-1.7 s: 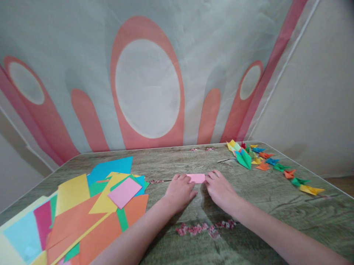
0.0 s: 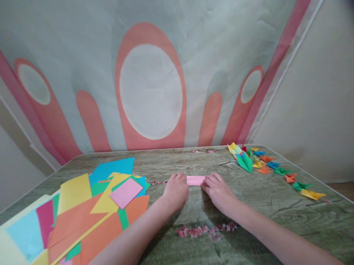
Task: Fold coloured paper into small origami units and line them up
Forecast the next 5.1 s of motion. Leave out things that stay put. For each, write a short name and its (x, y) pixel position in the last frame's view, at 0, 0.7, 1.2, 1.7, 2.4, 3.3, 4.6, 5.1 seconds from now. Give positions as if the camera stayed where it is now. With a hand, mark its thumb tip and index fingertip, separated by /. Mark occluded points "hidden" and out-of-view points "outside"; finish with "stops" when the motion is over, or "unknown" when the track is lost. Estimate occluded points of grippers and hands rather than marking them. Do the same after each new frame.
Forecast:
left hand: (190, 191)/(187, 189) (191, 190)/(187, 189) (190, 184)/(189, 180) (194, 187)/(195, 178) (190, 186)/(193, 186) (194, 186)/(194, 187) (212, 208)/(201, 183) (211, 208)/(202, 183)
right hand: (204, 187)/(202, 188) (207, 181)/(205, 171) (207, 180)/(204, 173) (206, 182)/(201, 176) (208, 183)/(201, 182) (205, 184)/(204, 185) (202, 177)/(201, 175) (201, 177)/(198, 178)

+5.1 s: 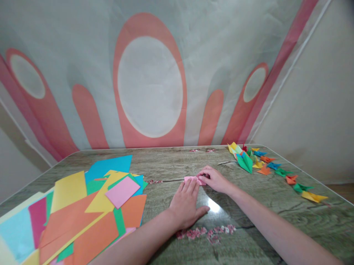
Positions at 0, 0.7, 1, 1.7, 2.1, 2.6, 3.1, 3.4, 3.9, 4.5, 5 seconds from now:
right hand: (200, 177)/(197, 178) (200, 179)/(197, 178) (202, 176)/(199, 176) (204, 175)/(204, 178) (205, 175)/(204, 178) (202, 181)/(197, 178) (202, 180)/(199, 183) (202, 182)/(199, 184) (200, 184)/(192, 182) (201, 184)/(194, 184) (207, 181)/(199, 182)

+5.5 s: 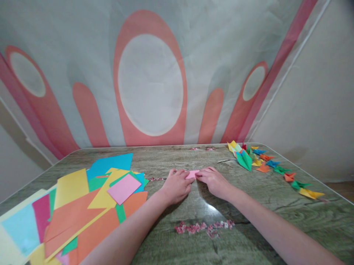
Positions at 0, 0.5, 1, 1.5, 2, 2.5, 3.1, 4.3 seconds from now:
small folded pink paper: (191, 174) (190, 175) (191, 175) (190, 175) (193, 179) (193, 175) (192, 180) (189, 182)
left hand: (191, 185)/(195, 181) (185, 185)/(183, 185) (185, 187)/(183, 185) (184, 184)/(182, 185) (190, 183)/(187, 170) (192, 179)/(192, 168) (191, 175)/(193, 170) (189, 179)/(192, 172)
right hand: (203, 180)/(194, 180) (204, 180)/(196, 181) (208, 176)/(200, 179) (196, 179)/(194, 169) (197, 179)/(195, 174) (198, 176)/(198, 171) (202, 175)/(199, 167) (198, 182)/(195, 176)

